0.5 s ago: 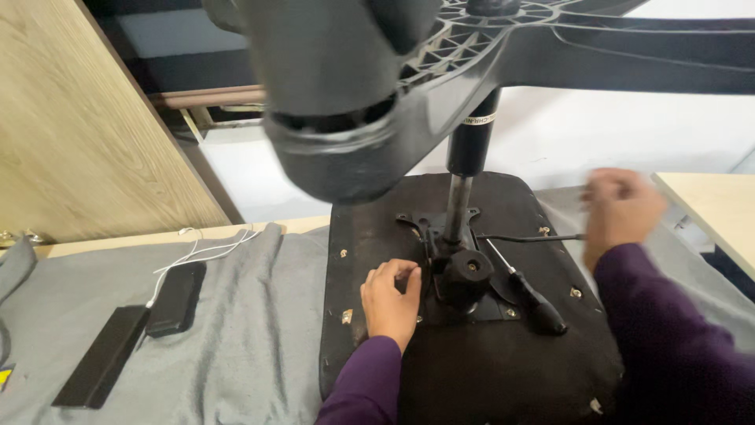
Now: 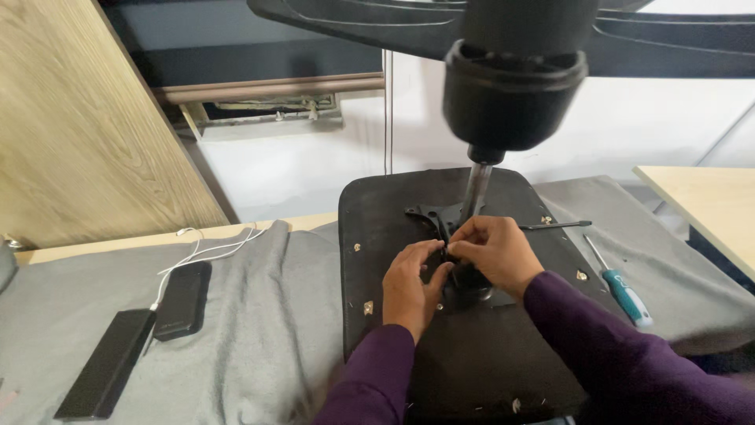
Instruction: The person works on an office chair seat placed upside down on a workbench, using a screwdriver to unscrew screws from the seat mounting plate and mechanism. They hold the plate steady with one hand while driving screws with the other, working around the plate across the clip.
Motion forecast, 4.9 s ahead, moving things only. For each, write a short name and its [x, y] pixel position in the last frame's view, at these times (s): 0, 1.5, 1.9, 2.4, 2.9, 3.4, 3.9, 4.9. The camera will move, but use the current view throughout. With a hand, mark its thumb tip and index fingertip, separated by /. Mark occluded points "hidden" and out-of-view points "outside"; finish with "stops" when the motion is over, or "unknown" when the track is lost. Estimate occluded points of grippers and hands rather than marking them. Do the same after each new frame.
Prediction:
black-handled screwdriver: hidden [577, 258] [585, 262] [631, 176] [498, 188] [446, 189] [422, 186] [413, 173]
small metal screw: [447, 248] [404, 250] [404, 247] [394, 229] [393, 229] [397, 226] stops
left hand: [449, 262]/[441, 241] [404, 251]/[402, 245] [404, 248]/[401, 238] [393, 233]/[388, 230] [393, 228]/[392, 226] [398, 227]/[393, 222] [399, 234]/[391, 219] [399, 238]/[389, 216]
right hand: [453, 246]/[455, 247] [575, 273]/[586, 256] [585, 281]/[604, 266] [635, 163]/[679, 153] [505, 183]/[526, 166] [450, 188]/[463, 160] [426, 186]/[436, 158] [428, 163]/[424, 128]

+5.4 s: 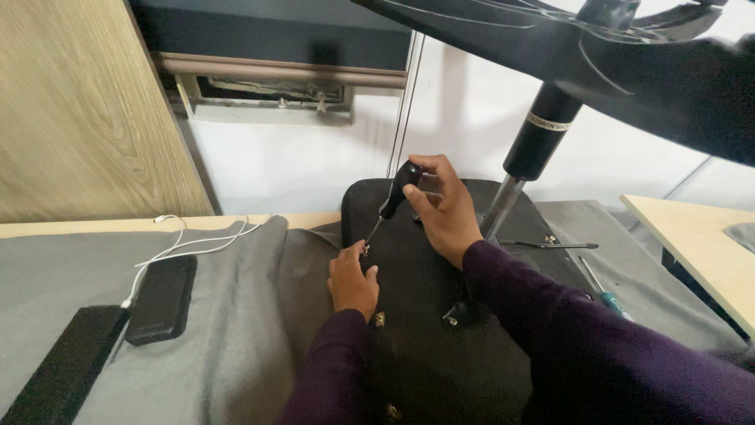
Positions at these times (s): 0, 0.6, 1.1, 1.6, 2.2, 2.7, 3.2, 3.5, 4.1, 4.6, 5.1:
black-handled screwdriver: [393, 203] [385, 201] [385, 202] [387, 203] [388, 202] [389, 199] [384, 199] stops
right hand: [408, 190]/[412, 163] [398, 187]/[398, 164] [391, 186]/[397, 169] [391, 184]/[401, 171] [398, 186]/[404, 169] [403, 180]/[402, 157] [399, 179]/[393, 154] [387, 184]/[392, 162] [383, 185]/[388, 164] [382, 183]/[386, 162] [381, 176]/[387, 160]

